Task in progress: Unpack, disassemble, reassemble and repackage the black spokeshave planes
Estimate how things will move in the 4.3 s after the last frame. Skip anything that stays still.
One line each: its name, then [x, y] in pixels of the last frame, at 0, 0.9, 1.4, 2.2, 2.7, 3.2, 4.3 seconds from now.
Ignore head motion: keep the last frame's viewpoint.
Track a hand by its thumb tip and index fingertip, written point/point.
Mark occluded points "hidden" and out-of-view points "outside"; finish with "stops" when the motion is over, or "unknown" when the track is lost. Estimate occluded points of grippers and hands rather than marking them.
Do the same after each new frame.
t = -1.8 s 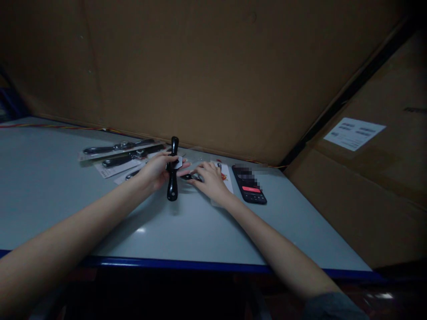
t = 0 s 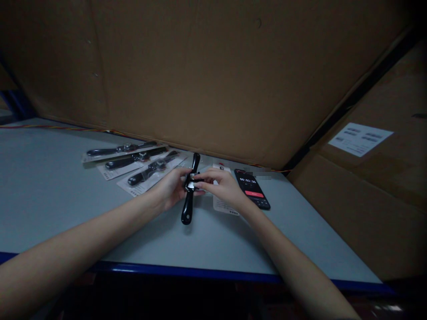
black spokeshave cap plate: hidden [205, 180] [207, 184] [192, 185] stops
right hand: [197, 184]/[193, 179] [203, 183]/[201, 182] [206, 187]/[204, 186] [198, 182]/[195, 182] [195, 184]/[196, 184] [196, 182]/[192, 183] [197, 183]/[190, 181]

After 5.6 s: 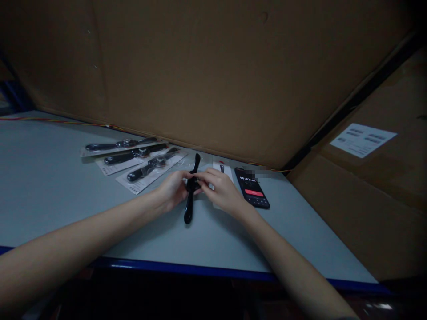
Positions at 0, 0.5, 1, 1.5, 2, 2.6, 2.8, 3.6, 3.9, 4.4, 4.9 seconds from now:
black spokeshave cap plate: [193, 183] [193, 183] [193, 183] [192, 183] [194, 182] [196, 183] [196, 184] [197, 182] [197, 182] [199, 180] [200, 178]
left hand: [193, 179]/[197, 174] [194, 180]/[196, 173] [195, 181]/[197, 172] [194, 181]/[197, 172] [196, 180]/[197, 171] [196, 184]/[199, 174] [197, 184]/[200, 175] [200, 190]/[201, 175] [200, 189]/[202, 175] [202, 185]/[199, 171] [202, 184]/[199, 168]
right hand: [202, 182]/[192, 178] [202, 182]/[191, 178] [201, 181]/[193, 176] [201, 182]/[191, 178] [201, 181]/[193, 176] [203, 181]/[196, 178] [203, 181]/[194, 179] [203, 182]/[195, 181] [203, 180]/[193, 178] [213, 172]/[207, 169] [211, 176]/[207, 175]

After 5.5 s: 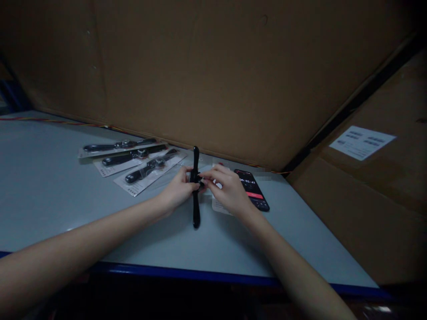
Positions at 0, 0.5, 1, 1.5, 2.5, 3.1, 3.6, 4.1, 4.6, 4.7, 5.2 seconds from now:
black spokeshave cap plate: [199, 180] [198, 182] [199, 181] [202, 184] [200, 182] [200, 181] [200, 181] [200, 181] [199, 180] [199, 179] [203, 172]
left hand: [202, 187]/[200, 171] [200, 186]/[200, 170] [201, 187]/[201, 170] [204, 188]/[203, 171] [201, 186]/[201, 169] [201, 186]/[199, 169] [200, 188]/[198, 168] [199, 188]/[198, 168] [198, 188]/[198, 168] [197, 187]/[199, 168] [197, 170]/[204, 165]
right hand: [206, 180]/[198, 179] [206, 182]/[198, 177] [202, 181]/[196, 175] [205, 178]/[203, 177] [212, 180]/[202, 179] [213, 181]/[204, 179] [210, 182]/[200, 179] [209, 183]/[198, 180] [205, 184]/[200, 180] [204, 185]/[201, 173] [202, 181]/[201, 165]

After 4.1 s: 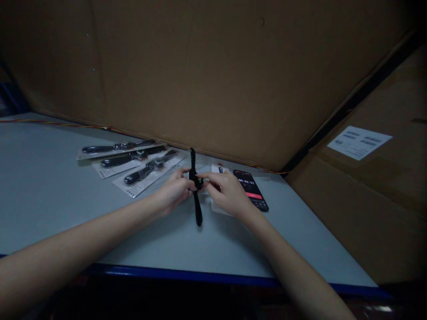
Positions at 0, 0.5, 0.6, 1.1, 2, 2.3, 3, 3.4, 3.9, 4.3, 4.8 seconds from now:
black spokeshave plane: [194, 181] [194, 181] [193, 180] [197, 175] [199, 172] [198, 173] [198, 176] [199, 179] [199, 182] [197, 179] [197, 177]
black spokeshave cap plate: [198, 181] [197, 181] [198, 179] [201, 173] [202, 170] [201, 170] [201, 175] stops
small silver thumbscrew: [201, 180] [200, 179] [199, 177] [203, 171] [204, 169] [203, 169] [203, 174] [203, 175] stops
left hand: [198, 189]/[196, 169] [196, 188]/[196, 168] [195, 188]/[198, 169] [195, 171]/[202, 166] [196, 169]/[202, 159] [196, 168]/[202, 159] [203, 186]/[199, 161] [202, 188]/[200, 164] [204, 194]/[205, 168] [204, 190]/[201, 165] [205, 188]/[200, 164]
right hand: [207, 184]/[196, 180] [203, 184]/[198, 181] [202, 186]/[199, 173] [200, 182]/[199, 166] [200, 180]/[201, 164] [200, 181]/[201, 164] [209, 176]/[205, 172] [210, 182]/[199, 177] [203, 178]/[208, 188] [204, 181]/[207, 179] [204, 180]/[204, 176]

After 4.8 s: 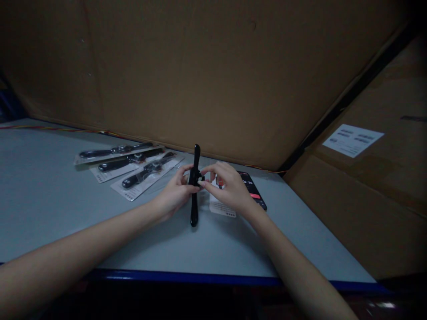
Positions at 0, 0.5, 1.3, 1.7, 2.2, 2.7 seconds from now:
left hand: [203, 190]/[198, 166] [201, 191]/[201, 165] [191, 188]/[204, 165] [195, 188]/[205, 166] [203, 193]/[207, 166] [202, 193]/[205, 167]
right hand: [201, 182]/[202, 178] [201, 184]/[201, 169] stops

